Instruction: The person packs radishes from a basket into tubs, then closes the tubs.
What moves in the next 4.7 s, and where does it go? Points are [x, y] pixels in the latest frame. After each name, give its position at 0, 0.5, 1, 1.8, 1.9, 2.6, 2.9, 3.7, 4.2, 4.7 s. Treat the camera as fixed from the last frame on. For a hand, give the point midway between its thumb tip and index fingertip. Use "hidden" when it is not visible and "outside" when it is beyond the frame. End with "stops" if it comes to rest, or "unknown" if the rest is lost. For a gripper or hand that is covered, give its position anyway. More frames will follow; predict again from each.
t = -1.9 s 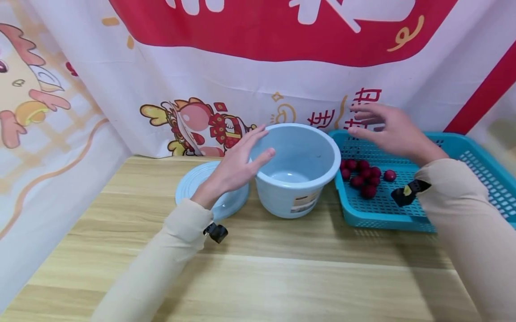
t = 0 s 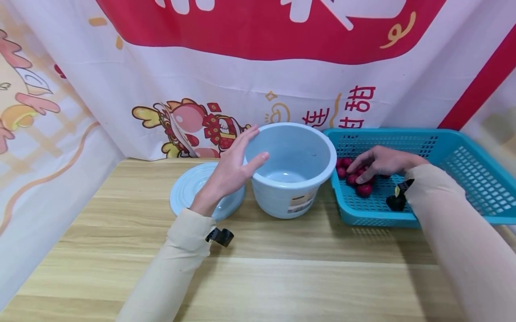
small red radish: [352, 180] [353, 180] [351, 166] [346, 141] [346, 138] [328, 121] [313, 124] [293, 137] [292, 142] [291, 144]
right hand: [347, 175] [348, 176] [344, 162] [343, 139] [343, 135] [326, 119] [311, 122] [290, 138] [289, 143] [288, 144]

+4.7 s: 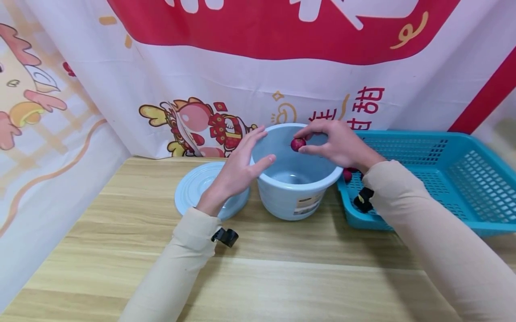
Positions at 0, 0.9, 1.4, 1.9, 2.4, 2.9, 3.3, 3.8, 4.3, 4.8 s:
small red radish: [367, 175] [367, 175] [367, 175] [367, 175] [367, 175] [367, 175] [366, 174] [366, 175] [366, 175] [366, 165]
right hand: [294, 145] [296, 143] [326, 127] [360, 135] [364, 156] [363, 169] [362, 172] [362, 173] [361, 174] [361, 163]

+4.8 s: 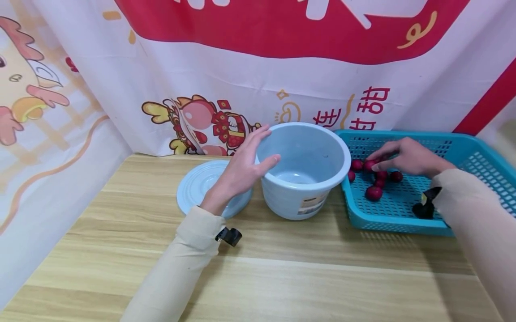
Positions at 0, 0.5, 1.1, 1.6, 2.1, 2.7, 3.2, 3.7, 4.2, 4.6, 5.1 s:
small red radish: [370, 165] [367, 152] [354, 128] [333, 123] [316, 133] [310, 139] [308, 142] [307, 146] [283, 168] hidden hidden
right hand: [364, 164] [362, 150] [350, 126] [330, 121] [312, 131] [305, 138] [304, 141] [304, 145] [306, 146] [307, 142] [341, 129]

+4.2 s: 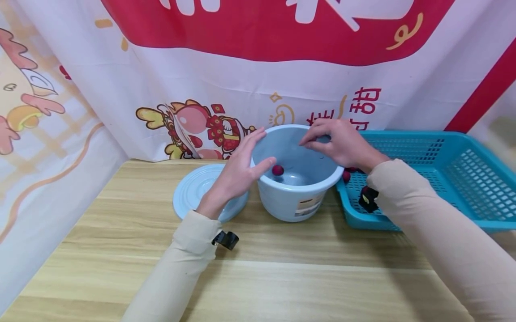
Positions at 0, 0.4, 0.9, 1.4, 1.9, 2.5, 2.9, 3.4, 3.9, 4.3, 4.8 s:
small red radish: [346, 176] [346, 176] [346, 176] [346, 176] [346, 176] [346, 176] [346, 177] [347, 178] [349, 163] [348, 148] [335, 121]
right hand: [300, 147] [300, 143] [334, 130] [342, 157] [343, 167] [339, 169] [338, 175] [338, 176] [339, 163] [341, 146] [334, 118]

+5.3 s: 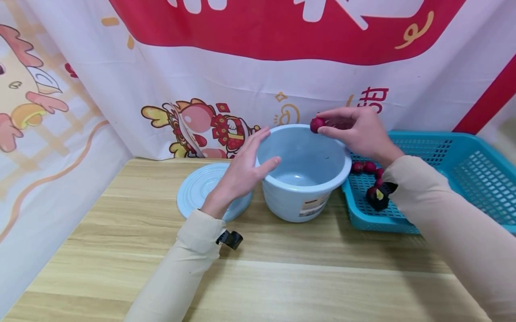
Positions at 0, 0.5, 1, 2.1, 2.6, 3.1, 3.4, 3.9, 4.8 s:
small red radish: [317, 125] [305, 134] [304, 141] [302, 145] [306, 176] hidden hidden hidden hidden
right hand: [315, 122] [302, 133] [301, 140] [300, 145] [300, 145] [309, 135] [338, 127] [372, 140] [393, 167]

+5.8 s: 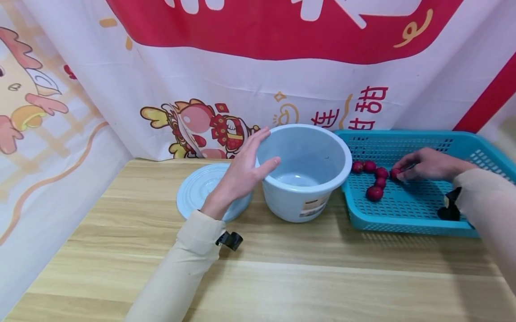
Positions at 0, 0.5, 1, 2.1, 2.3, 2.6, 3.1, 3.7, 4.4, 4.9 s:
small red radish: [397, 174] [386, 164] [376, 154] [357, 127] [350, 126] [332, 127] [312, 135] [305, 138] stops
right hand: [391, 173] [380, 162] [370, 153] [354, 125] [346, 123] [329, 124] [308, 133] [302, 138] [302, 140] [301, 142]

